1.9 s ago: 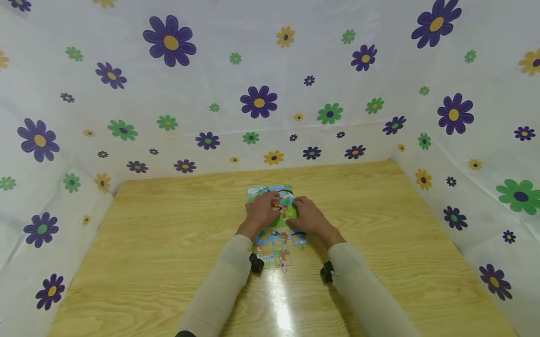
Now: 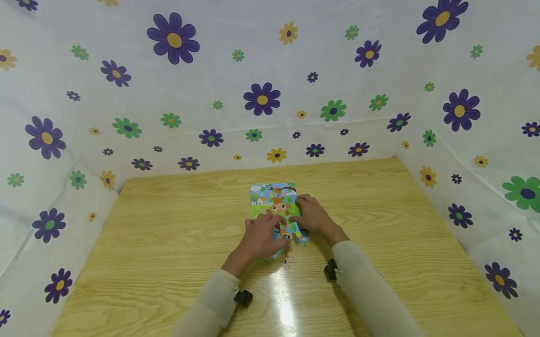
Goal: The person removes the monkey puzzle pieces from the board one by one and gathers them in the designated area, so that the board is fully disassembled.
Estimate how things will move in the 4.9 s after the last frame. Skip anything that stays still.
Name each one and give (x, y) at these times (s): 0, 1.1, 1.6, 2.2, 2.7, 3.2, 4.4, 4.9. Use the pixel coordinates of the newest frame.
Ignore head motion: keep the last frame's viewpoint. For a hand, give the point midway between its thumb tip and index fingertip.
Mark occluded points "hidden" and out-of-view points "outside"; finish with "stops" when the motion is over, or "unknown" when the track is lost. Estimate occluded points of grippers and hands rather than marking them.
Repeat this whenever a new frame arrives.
blue puzzle piece with green tree: (291, 229) (307, 251) stops
green corner puzzle piece with flowers: (257, 213) (257, 213) (257, 213) (257, 213) (257, 213) (257, 213) (260, 219) (260, 229)
left hand: (289, 230) (303, 251) (286, 232) (262, 212) (261, 212) (261, 212) (262, 218) (263, 228)
right hand: (294, 207) (294, 206) (293, 206) (286, 210) stops

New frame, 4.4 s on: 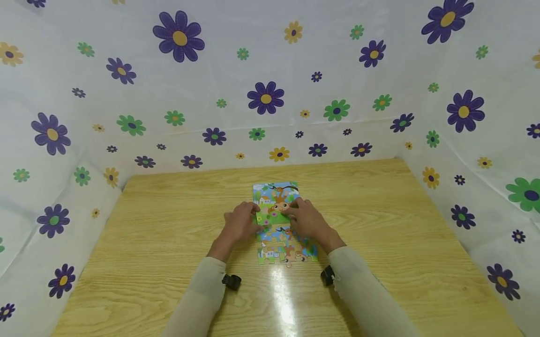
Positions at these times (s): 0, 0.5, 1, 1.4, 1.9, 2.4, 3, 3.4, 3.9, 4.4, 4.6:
green corner puzzle piece with flowers: (262, 218) (263, 228) (264, 239) (267, 253) (268, 272) (267, 278) stops
left hand: (264, 217) (265, 227) (266, 238) (268, 252) (268, 270) (264, 276) (269, 253) (272, 221) (275, 211) stops

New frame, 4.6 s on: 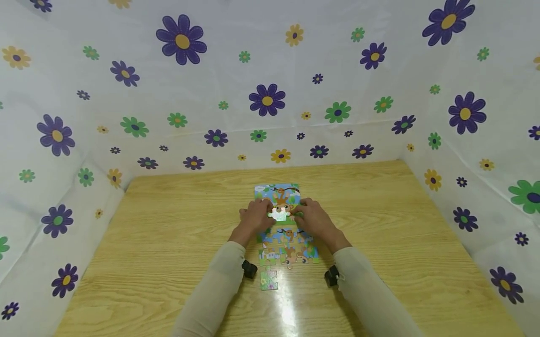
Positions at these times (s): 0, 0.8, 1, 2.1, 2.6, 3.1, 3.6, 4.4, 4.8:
green edge puzzle piece with monkey chin: (279, 214) (281, 216) (281, 218) (284, 246) (287, 262) (291, 278) stops
left hand: (276, 213) (276, 213) (277, 215) (280, 245) (284, 260) (286, 274) (285, 276) (285, 224) (288, 213)

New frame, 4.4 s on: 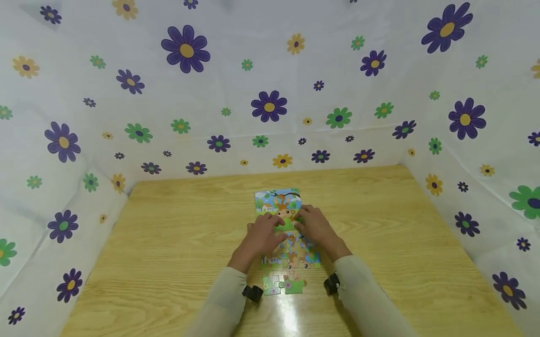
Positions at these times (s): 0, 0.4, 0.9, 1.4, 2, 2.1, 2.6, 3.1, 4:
green corner puzzle piece with monkey ear: (293, 223) (293, 223) (295, 219) (294, 218) (294, 218) (293, 218) (293, 219) (293, 218) (313, 278)
left hand: (287, 228) (290, 218) (293, 218) (292, 218) (292, 217) (292, 218) (291, 218) (286, 217) (313, 264)

